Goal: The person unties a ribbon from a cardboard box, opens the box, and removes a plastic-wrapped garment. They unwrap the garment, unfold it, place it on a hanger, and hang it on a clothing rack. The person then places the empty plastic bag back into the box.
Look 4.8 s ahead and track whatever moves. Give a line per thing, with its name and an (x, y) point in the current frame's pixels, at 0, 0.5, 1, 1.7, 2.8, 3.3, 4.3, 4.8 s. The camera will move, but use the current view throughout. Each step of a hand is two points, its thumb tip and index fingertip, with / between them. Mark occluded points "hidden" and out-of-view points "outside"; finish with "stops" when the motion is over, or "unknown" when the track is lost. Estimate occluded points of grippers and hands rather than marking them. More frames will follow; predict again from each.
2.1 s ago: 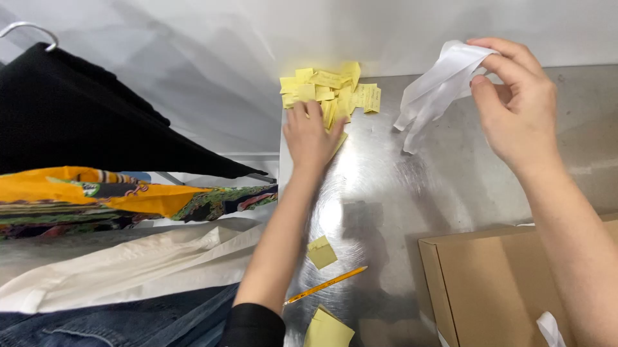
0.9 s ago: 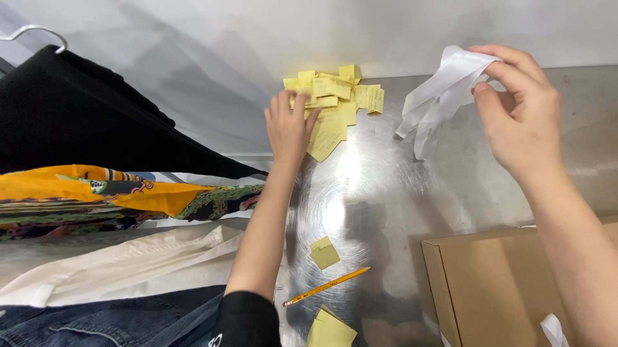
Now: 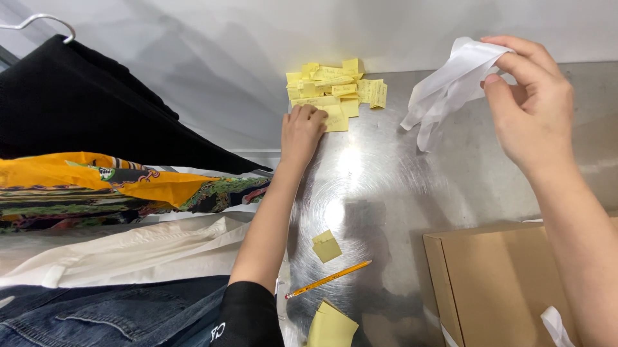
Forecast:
white ribbon: (446, 83) (457, 78) (465, 81) (458, 77) (337, 74) (342, 87) (340, 85) (342, 79)
pile of written yellow notes: (335, 93) (335, 92) (331, 95) (332, 95) (329, 98) (329, 98) (327, 96) (326, 103)
left hand: (321, 127)/(324, 117) (313, 116)/(314, 116) (394, 115)/(383, 103) (322, 98)/(322, 91) (272, 74)/(287, 64) (311, 132)/(321, 121) (320, 122)/(317, 119) (314, 108)/(310, 96)
right hand: (495, 81)/(473, 63) (508, 74)/(485, 54) (524, 75)/(500, 55) (512, 73)/(490, 51) (400, 85)/(387, 73) (403, 111)/(383, 110) (351, 128)/(343, 117) (362, 109)/(352, 88)

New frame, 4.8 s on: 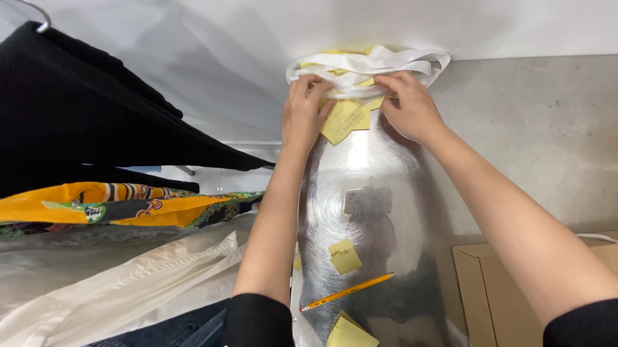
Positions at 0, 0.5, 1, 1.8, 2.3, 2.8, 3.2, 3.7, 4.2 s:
white ribbon: (365, 69) (365, 71) (361, 83) stops
white ribbon: (597, 237) (597, 237) (597, 237) (582, 314) outside outside outside outside outside
flat cardboard box: (517, 304) (517, 304) (517, 304) (606, 324) outside outside outside stops
pile of written yellow notes: (346, 96) (343, 93) (343, 90) (339, 110) stops
left hand: (332, 103)/(329, 90) (337, 136)/(333, 125) (336, 127)/(339, 120) outside/(476, 340) outside outside outside outside outside
right hand: (387, 104)/(375, 80) (388, 105)/(373, 96) (404, 107)/(387, 98) outside outside outside outside outside outside

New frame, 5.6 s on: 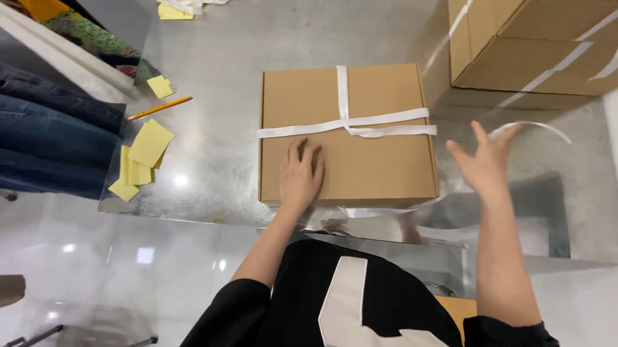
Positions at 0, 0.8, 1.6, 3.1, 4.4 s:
white ribbon: (348, 123) (334, 123) (355, 132) stops
left hand: (319, 159)/(317, 147) (310, 164)/(312, 155) (144, 168)/(146, 168) (140, 153)/(118, 125) (127, 168)/(121, 159)
right hand: (450, 142)/(472, 123) (231, 64)/(224, 19) (166, 133)/(169, 126) (148, 151)/(142, 134) (137, 176)/(141, 157)

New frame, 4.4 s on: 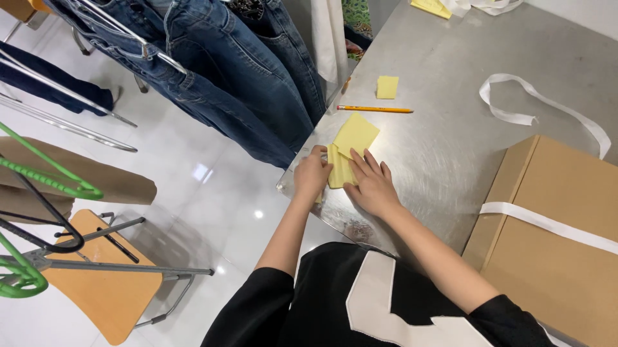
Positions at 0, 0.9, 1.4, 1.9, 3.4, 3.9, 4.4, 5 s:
white ribbon: (550, 226) (550, 226) (550, 226) (550, 226) (601, 229) (577, 245) (521, 135) (516, 192)
flat cardboard box: (550, 241) (550, 241) (550, 241) (579, 245) (616, 277) outside outside outside
stack of blank yellow sticky notes: (350, 149) (336, 147) (330, 148) stops
left hand: (330, 166)/(326, 152) (313, 154)/(316, 146) (319, 144)/(321, 137) (518, 213)/(509, 176) (584, 260)/(605, 242) outside outside/(617, 144) (609, 179)/(584, 181)
right hand: (345, 185)/(351, 163) (338, 177)/(344, 151) (348, 193)/(344, 174) outside outside outside outside outside

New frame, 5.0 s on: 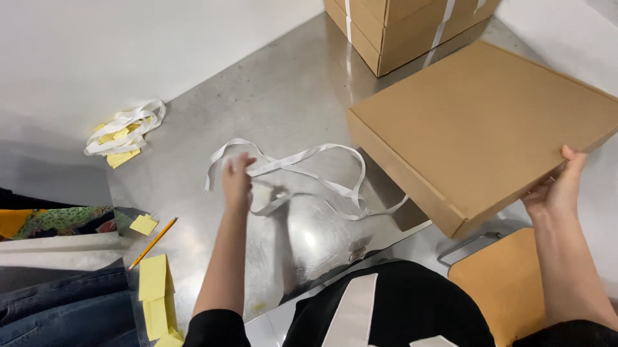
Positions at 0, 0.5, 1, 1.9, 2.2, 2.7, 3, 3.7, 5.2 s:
white ribbon: (290, 169) (339, 179) (314, 226) outside outside outside outside outside outside
flat cardboard box: (478, 130) (491, 107) (468, 138) (405, 332) stops
left hand: (244, 153)/(245, 162) (393, 209)/(388, 205) (353, 267)/(347, 278) outside outside outside outside outside outside
right hand: (563, 151)/(549, 153) (551, 122)/(535, 122) (507, 152)/(492, 153) outside outside outside outside outside outside

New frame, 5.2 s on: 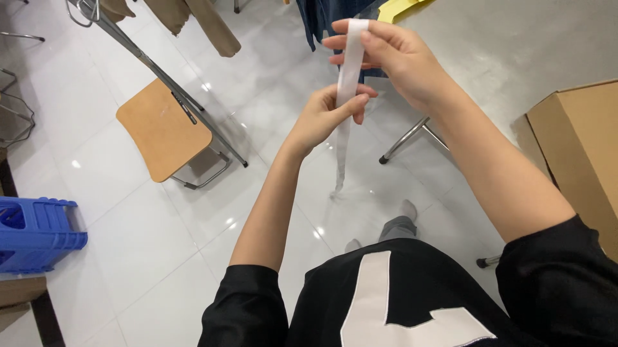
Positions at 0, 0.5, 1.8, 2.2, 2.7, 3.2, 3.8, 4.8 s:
white ribbon: (349, 82) (302, 122) (315, 154) (307, 143) (329, 120) (314, 144) (325, 121) (435, 11)
left hand: (366, 95)/(375, 97) (258, 55)/(284, 42) (299, 102)/(323, 94) (240, 115)/(276, 103) (334, 147)/(363, 146) (320, 123)/(331, 121) (339, 101)/(350, 96) (421, 22)/(415, 35)
right hand: (361, 33)/(334, 28) (333, 110)/(311, 150) (333, 148)/(314, 181) (330, 137)/(323, 165) (328, 76)/(304, 75) (344, 126)/(327, 148) (320, 161)/(317, 162) (458, 8)/(456, 5)

